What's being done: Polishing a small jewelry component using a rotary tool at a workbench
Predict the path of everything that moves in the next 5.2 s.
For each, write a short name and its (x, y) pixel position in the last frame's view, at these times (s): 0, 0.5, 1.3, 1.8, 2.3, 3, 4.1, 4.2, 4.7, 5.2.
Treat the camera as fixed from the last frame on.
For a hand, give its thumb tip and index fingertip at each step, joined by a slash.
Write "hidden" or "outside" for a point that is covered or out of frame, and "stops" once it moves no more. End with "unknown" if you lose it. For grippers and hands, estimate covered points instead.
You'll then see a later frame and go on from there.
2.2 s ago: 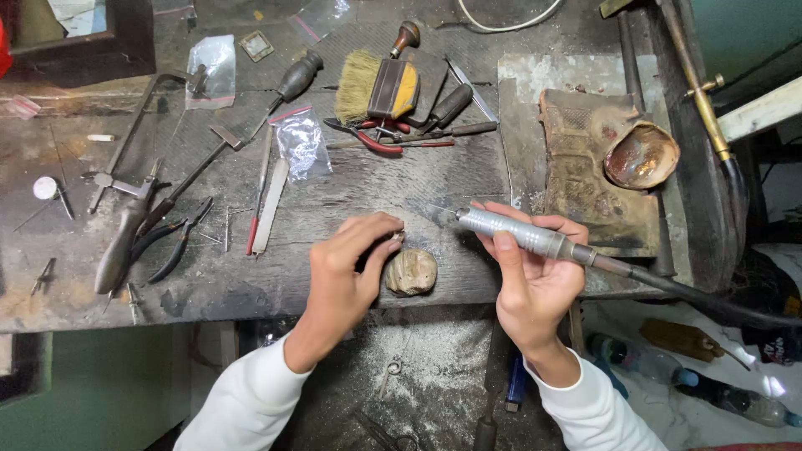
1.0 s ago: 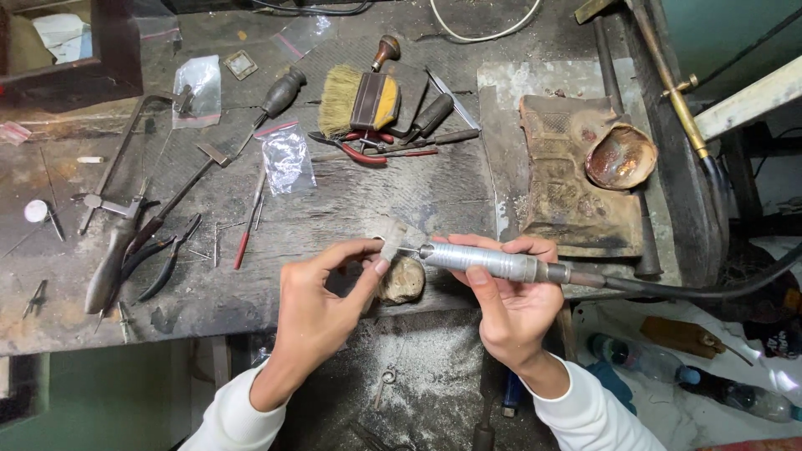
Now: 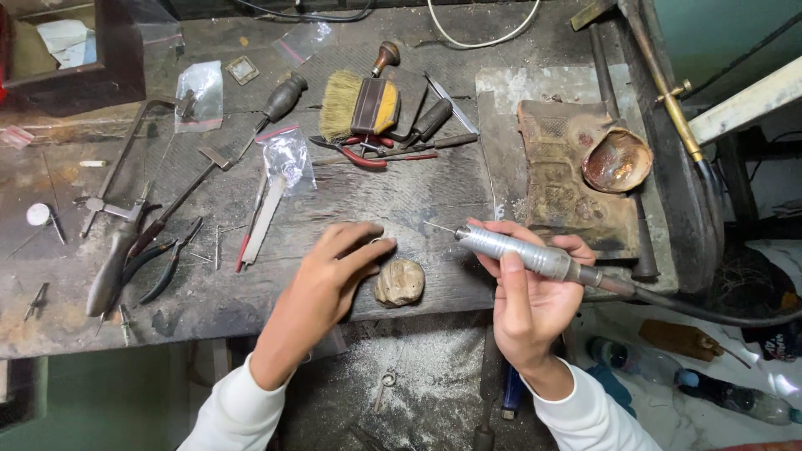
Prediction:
silver rotary tool handpiece: (520, 253) (526, 273) (498, 287) (494, 286) (489, 284) (487, 282) (491, 288) (489, 287) (488, 285) (519, 283)
small silver ring: (377, 242) (408, 257) (408, 258) (407, 258) (407, 257) (407, 255) (407, 257) (407, 257) (410, 257) (397, 248)
left hand: (380, 266)/(392, 243) (403, 265)/(411, 245) (398, 262)/(393, 268) (400, 263)/(393, 269) (391, 259)/(391, 268) (391, 259)/(389, 268) (397, 265)/(392, 267) (396, 264)/(390, 267) (399, 262)/(391, 269) (395, 264)/(384, 244)
right hand: (512, 257)/(550, 246) (515, 279)/(562, 277) (475, 291)/(515, 280) (470, 290)/(509, 279) (456, 284)/(489, 271) (450, 284)/(485, 268) (461, 289)/(494, 276) (457, 288)/(491, 275) (449, 290)/(476, 270) (486, 281)/(523, 269)

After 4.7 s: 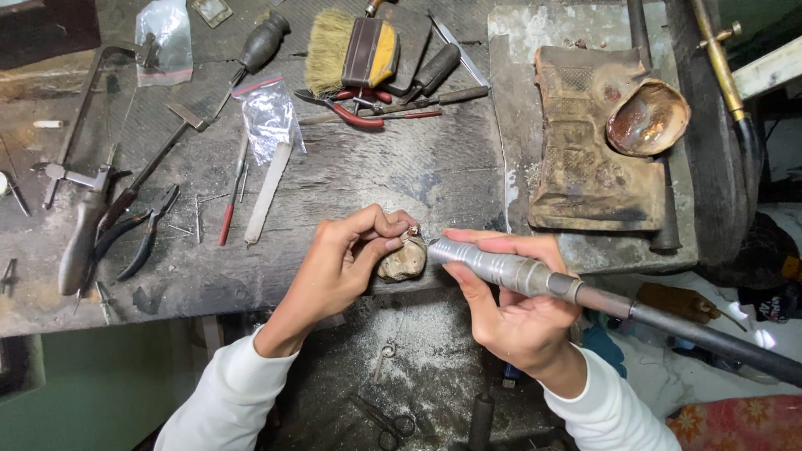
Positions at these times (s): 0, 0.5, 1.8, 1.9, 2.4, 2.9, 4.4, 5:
silver rotary tool handpiece: (499, 268) (537, 268) (521, 267) (520, 267) (510, 249) (500, 266) (488, 260) (485, 264)
small silver ring: (409, 233) (393, 223) (387, 225) (387, 226) (390, 226) (403, 231) stops
left hand: (397, 238)/(387, 245) (392, 239)/(379, 218) (387, 237)/(377, 217) (388, 238)/(378, 218) (390, 242)/(384, 217) (392, 237)/(384, 244) (386, 237)/(377, 246) (383, 235)/(375, 246)
right hand: (454, 272)/(485, 250) (498, 264)/(542, 252) (496, 266)/(549, 262) (495, 268)/(548, 262) (501, 260)/(546, 255) (475, 270)/(514, 260) (447, 263)/(478, 241) (439, 266)/(468, 242)

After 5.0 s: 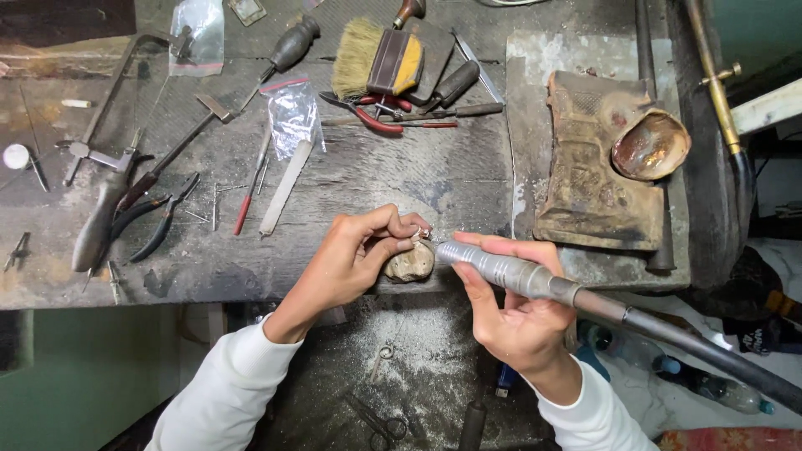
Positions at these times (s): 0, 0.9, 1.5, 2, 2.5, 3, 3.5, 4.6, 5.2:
silver rotary tool handpiece: (505, 271) (515, 273) (509, 271) (554, 275) (552, 274) (551, 277) (552, 276) (546, 273) (531, 266)
small silver ring: (420, 234) (424, 232) (423, 232) (412, 228) (403, 217) (400, 217) (404, 225) (409, 231) (412, 231)
left hand: (403, 238)/(395, 247) (413, 238)/(399, 243) (407, 234)/(399, 244) (410, 240)/(417, 219) (396, 225)/(401, 202) (394, 224)/(403, 204) (405, 242)/(396, 197) (407, 247)/(402, 208) (407, 244)/(398, 217)
right hand: (461, 270)/(491, 249) (480, 273)/(519, 263) (467, 271)/(504, 256) (528, 270)/(580, 275) (529, 268)/(577, 273) (530, 272)/(578, 275) (530, 271)/(578, 271) (525, 271)/(573, 271) (514, 269)/(560, 269)

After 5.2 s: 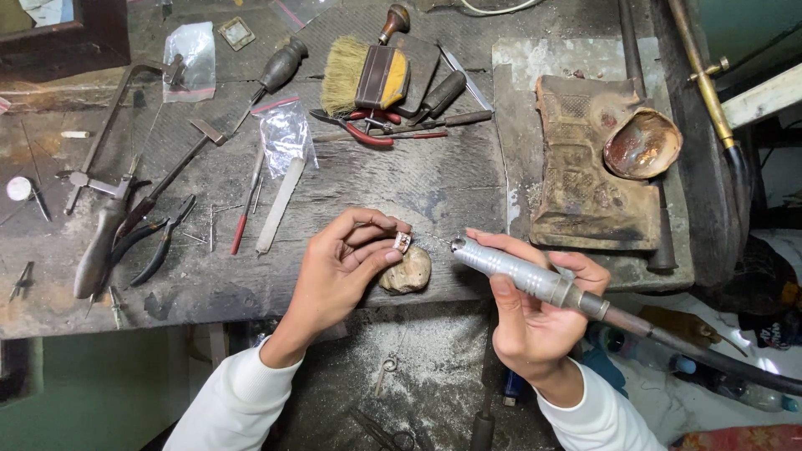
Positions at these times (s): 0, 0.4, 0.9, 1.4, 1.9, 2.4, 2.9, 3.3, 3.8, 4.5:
silver rotary tool handpiece: (518, 272) (514, 291) (508, 283) (506, 281) (506, 280) (508, 283) (519, 284) (514, 279) stops
left hand: (398, 255)/(387, 229) (400, 255)/(407, 244) (404, 257)/(406, 252) (401, 253)/(399, 256) stops
right hand: (501, 276)/(546, 274) (491, 297)/(534, 286) (485, 291)/(525, 281) (482, 284)/(526, 280) (476, 283)/(518, 273) (469, 285)/(509, 270) (485, 284)/(530, 277) stops

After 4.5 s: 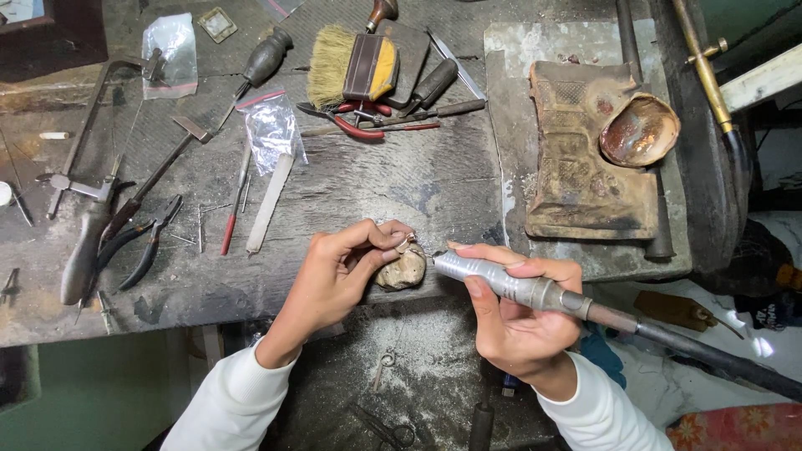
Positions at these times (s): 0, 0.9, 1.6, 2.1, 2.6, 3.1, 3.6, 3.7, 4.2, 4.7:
silver rotary tool handpiece: (503, 281) (499, 281) (497, 278) (522, 278) (508, 279) (498, 280) (497, 276) (499, 276) (502, 270) (497, 284)
small silver ring: (406, 243) (405, 243) (405, 241) (391, 235) (388, 238) (389, 239) (389, 240) (389, 240) (389, 241) (402, 240)
left hand: (394, 250)/(387, 258) (390, 251)/(384, 258) (388, 250)/(384, 256) (392, 252)/(391, 222) (389, 252)/(385, 227) (389, 251)/(387, 227) (389, 253)/(387, 227) (390, 254)/(387, 227) (389, 254)/(386, 231) (392, 249)/(385, 253)
right hand: (473, 283)/(518, 275) (459, 282)/(495, 267) (455, 281)/(491, 262) (492, 277)/(544, 275) (480, 278)/(532, 280) (474, 281)/(523, 279) (475, 281)/(524, 280) (477, 280)/(524, 280) (487, 278)/(535, 274) (472, 287)/(516, 279)

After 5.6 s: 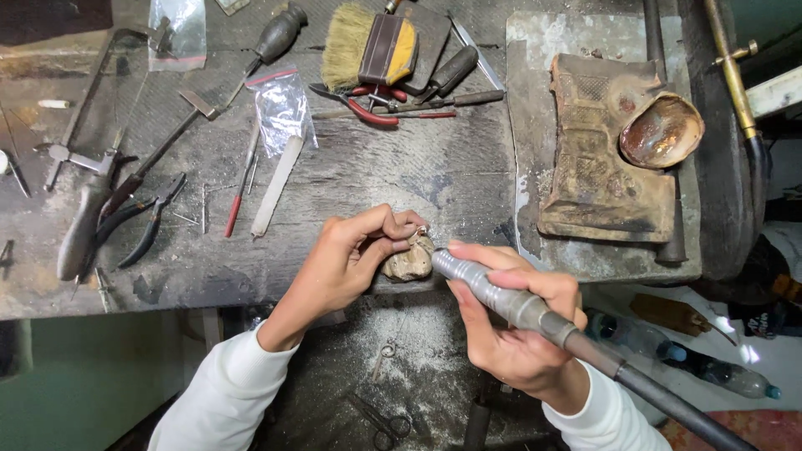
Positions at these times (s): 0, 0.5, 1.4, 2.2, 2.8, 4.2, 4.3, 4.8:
silver rotary tool handpiece: (499, 294) (497, 286) (536, 292) (543, 298) (516, 287) (540, 272) (541, 278) (524, 289)
small silver ring: (419, 233) (419, 233) (418, 232) (374, 215) (374, 215) (402, 232) (410, 237) (418, 241)
flat grey metal file: (277, 187) (277, 187) (277, 187) (277, 187) (276, 179) (243, 175) stops
left hand: (398, 237)/(392, 246) (399, 238)/(394, 246) (404, 240)/(396, 246) (369, 251)/(379, 236) (277, 201)/(263, 180) (398, 237)/(411, 220) (403, 245)/(411, 218) (410, 249)/(411, 246)
right hand: (456, 285)/(501, 282) (455, 280)/(500, 272) (503, 285)/(564, 294) (513, 294)/(570, 295) (491, 293)/(540, 286) (525, 273)/(578, 267) (521, 279)/(572, 278) (495, 288)/(553, 289)

